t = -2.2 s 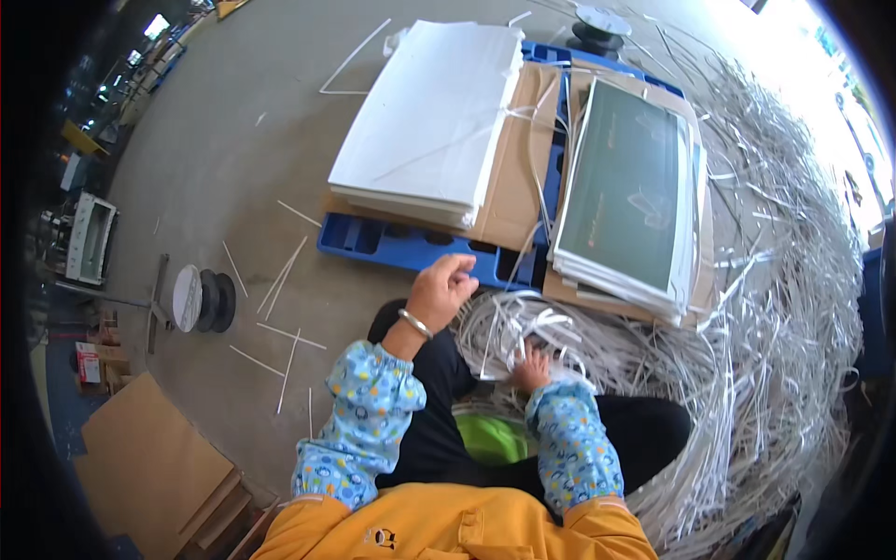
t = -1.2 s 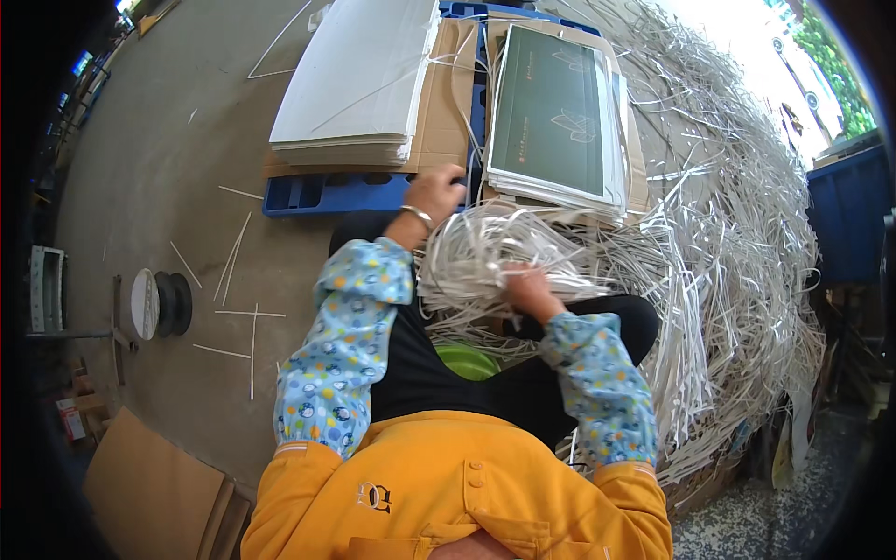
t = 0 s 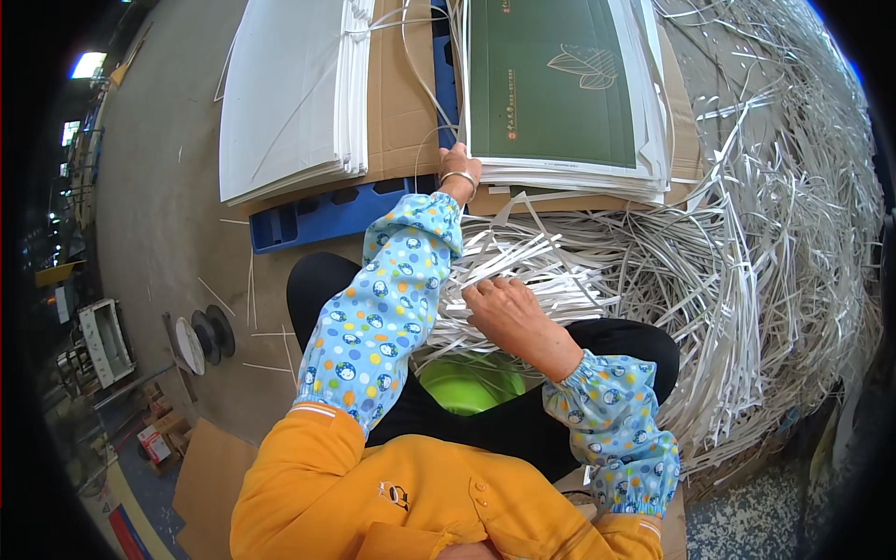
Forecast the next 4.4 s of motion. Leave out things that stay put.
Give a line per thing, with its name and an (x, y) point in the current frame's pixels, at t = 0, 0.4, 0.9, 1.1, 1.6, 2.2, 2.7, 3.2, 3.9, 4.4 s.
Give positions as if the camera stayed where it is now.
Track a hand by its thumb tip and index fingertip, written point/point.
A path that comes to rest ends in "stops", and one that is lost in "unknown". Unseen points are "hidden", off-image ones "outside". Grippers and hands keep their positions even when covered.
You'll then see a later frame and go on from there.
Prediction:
batch of green printed sheets with white backs: (549, 67) (549, 67) (554, 67) (559, 68) (549, 62) (565, 64) (541, 63) (455, 110) (267, 272) (200, 282)
left hand: (472, 160)/(462, 155) (476, 159)/(463, 152) (481, 162)/(473, 164) (486, 161)/(477, 162) (467, 161)/(458, 160) (496, 132)/(491, 140) (425, 121)/(432, 124) (368, 209)/(364, 199) (206, 297)/(187, 293) (89, 369)/(73, 367)
right hand: (477, 314)/(479, 300) (475, 314)/(478, 299) (473, 309)/(476, 294) (474, 309)/(476, 293) (467, 306)/(471, 295) (476, 302)/(476, 294) (727, 216)/(723, 217) (592, 198)/(589, 188) (559, 279)/(629, 220) (492, 289)/(516, 253)

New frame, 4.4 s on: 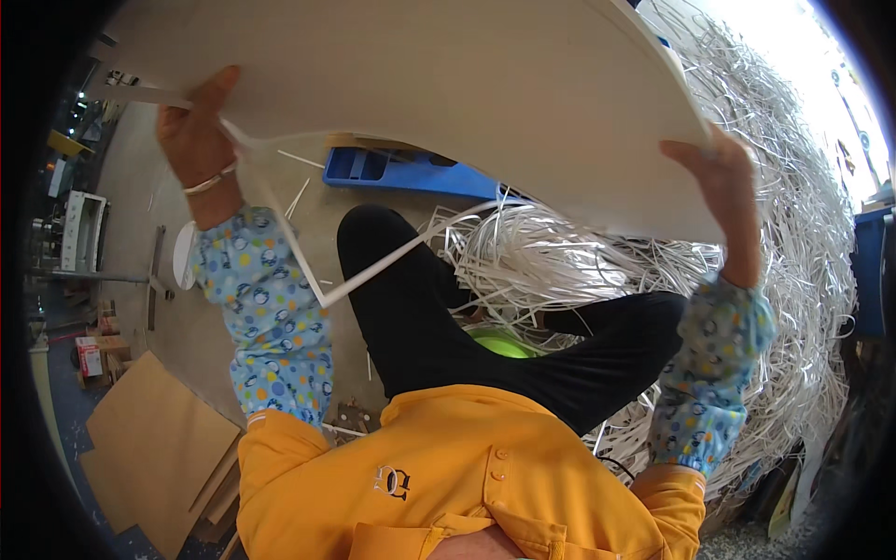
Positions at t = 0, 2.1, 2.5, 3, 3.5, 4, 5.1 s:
batch of green printed sheets with white backs: (462, 91) (518, 188) (558, 202) (561, 205) (595, 214) (608, 216) (596, 223)
left hand: (232, 69)/(212, 53) (402, 161)/(401, 154) (457, 187)/(451, 174) (475, 203)/(461, 184) (494, 204)/(493, 191) (496, 202)/(492, 192) (500, 201)/(489, 201)
right hand: (674, 142)/(673, 143) (633, 217)/(642, 217) (648, 228)/(653, 216) (608, 222)/(615, 209) (503, 197)/(504, 187) (504, 206)/(510, 198) (492, 225)/(502, 217)

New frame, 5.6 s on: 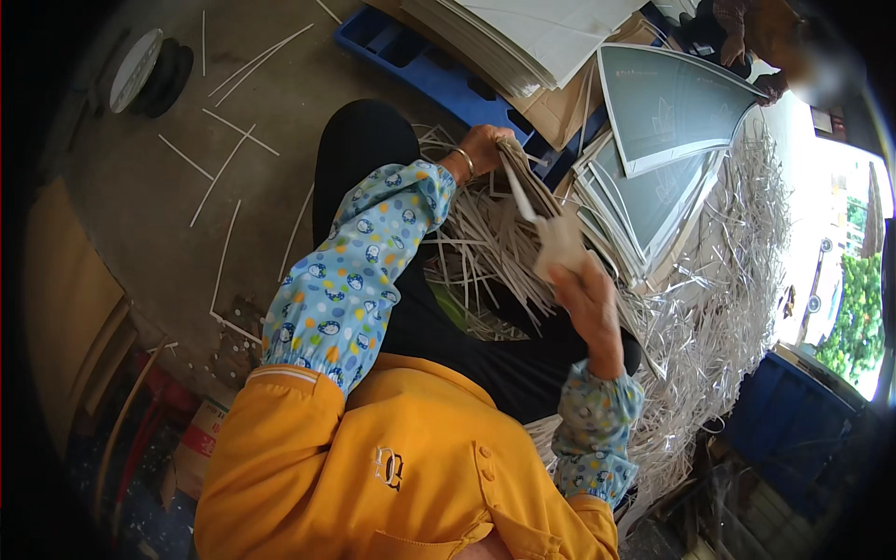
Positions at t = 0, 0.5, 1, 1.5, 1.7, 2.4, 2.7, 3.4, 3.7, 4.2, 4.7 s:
batch of green printed sheets with white backs: (577, 231) (574, 244) (568, 234) (566, 205) (585, 199) (562, 199) (569, 218) (569, 216) (574, 224) (579, 231) (607, 213)
wide bunch of paper edge trim: (560, 245) (679, 428) hidden hidden hidden hidden hidden hidden hidden hidden hidden
thin white paper edge strips: (518, 193) (518, 193) (517, 200) (478, 105) (411, 76) (412, 86) (412, 86) hidden hidden hidden hidden
left hand: (519, 156)/(510, 154) (512, 143)/(504, 143) (513, 135)/(511, 139) (494, 57)/(492, 86) (429, 32)/(412, 41) (522, 155)/(558, 114) (557, 183)/(554, 185) (568, 201)/(571, 205) (570, 205)/(572, 209) (576, 209)/(578, 213) (600, 179)/(599, 170)
right hand: (549, 277)/(555, 273) (712, 458)/(716, 461) (611, 290)/(628, 280) (607, 269)/(614, 273) (626, 280)/(634, 284) (608, 269)/(615, 275) (606, 276)/(615, 275) (601, 252)/(610, 248) (640, 290)/(647, 281) (602, 395)/(611, 392) (589, 374)/(590, 369)

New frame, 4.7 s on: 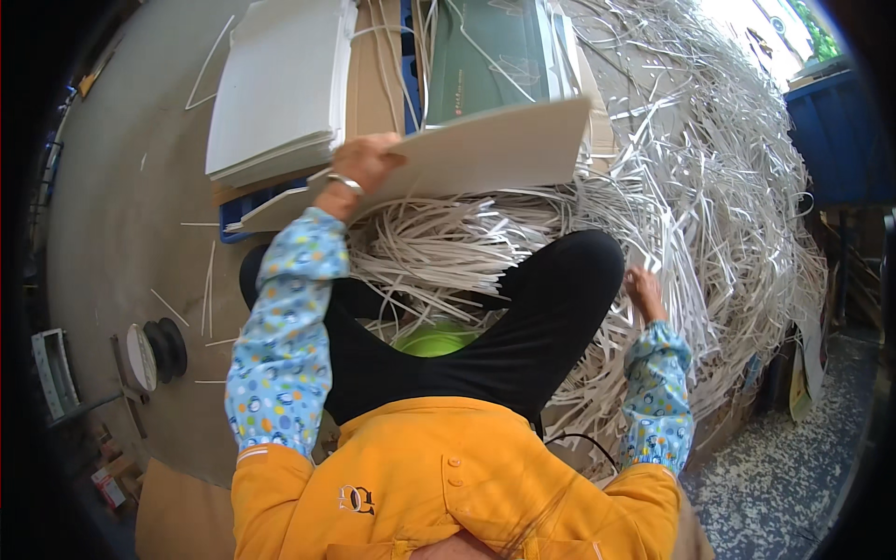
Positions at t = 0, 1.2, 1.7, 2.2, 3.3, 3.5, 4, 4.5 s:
batch of green printed sheets with white backs: (441, 165) (334, 204) (332, 165) (270, 6) (287, 83) (276, 91) (281, 80) (281, 80)
long white paper strip: hidden hidden hidden hidden (278, 178) (278, 178) (338, 175) (424, 206)
left hand: (401, 154)/(396, 149) (370, 183)/(371, 177) (416, 224)/(410, 218) (255, 145)/(264, 133) (221, 163)/(218, 157) (217, 169)/(213, 164) (305, 125)/(308, 123) (420, 143)/(417, 140)
right hand: (628, 281)/(627, 275) (404, 180)/(415, 169) (426, 113)/(441, 101) outside (343, 59)/(350, 60) (334, 108)/(339, 98) (440, 195)/(448, 189) (436, 270)/(438, 256)

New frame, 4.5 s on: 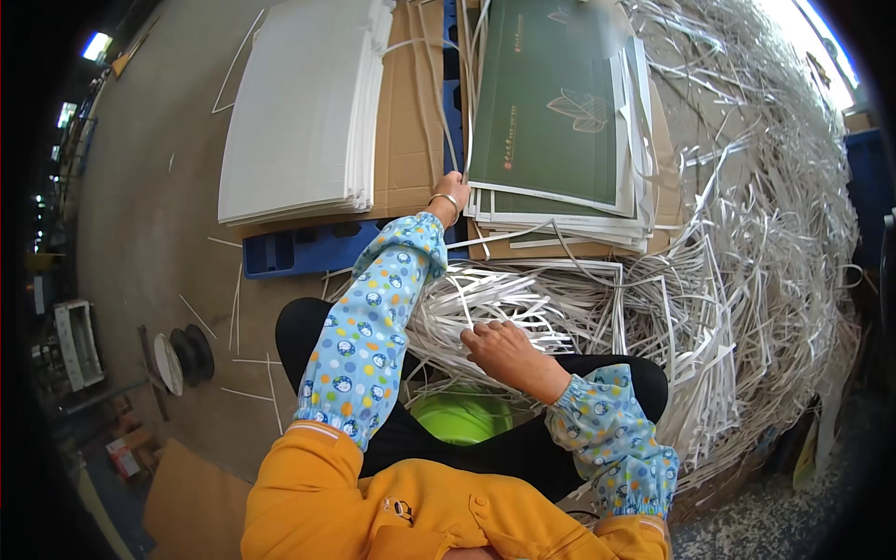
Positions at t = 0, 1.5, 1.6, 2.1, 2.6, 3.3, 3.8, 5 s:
batch of green printed sheets with white backs: (549, 98) (554, 119) (558, 122) (551, 121) (560, 123) (513, 144) (506, 150) (432, 228)
left hand: (466, 184)/(464, 179) (483, 190)/(472, 189) (483, 176)/(476, 176) (473, 185)/(463, 181) (481, 171)/(461, 167) (419, 213)/(420, 208) (432, 225)/(427, 222) (234, 347)/(233, 325)
right hand: (471, 355)/(475, 341) (480, 345)/(476, 338) (482, 345)/(478, 339) (477, 343)/(476, 338) (478, 343)/(477, 337) (579, 238)/(588, 227) (573, 252)/(585, 258) (610, 278)/(667, 244)

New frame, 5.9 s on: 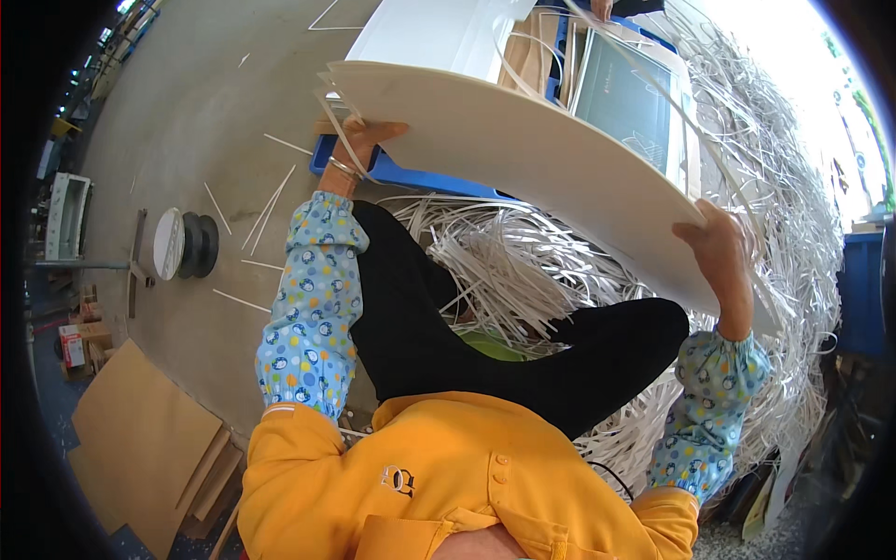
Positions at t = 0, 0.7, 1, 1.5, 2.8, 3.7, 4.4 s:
batch of green printed sheets with white backs: (546, 161) (559, 206) (569, 233) (571, 234) (552, 245) (546, 247) (564, 255)
wide bunch of paper edge trim: hidden hidden hidden hidden (496, 213) (510, 234) (652, 290)
left hand: (400, 128)/(399, 111) (453, 175)/(448, 155) (483, 201)/(479, 177) (509, 222)/(507, 193) (483, 211)/(489, 204) (512, 228)/(512, 224) (492, 230)/(492, 225)
right hand: (682, 225)/(697, 229) (676, 250)/(690, 245) (657, 261)/(670, 251) (595, 256)/(611, 249) (511, 227)/(529, 226) (522, 261)/(544, 253) (714, 291)/(706, 279)

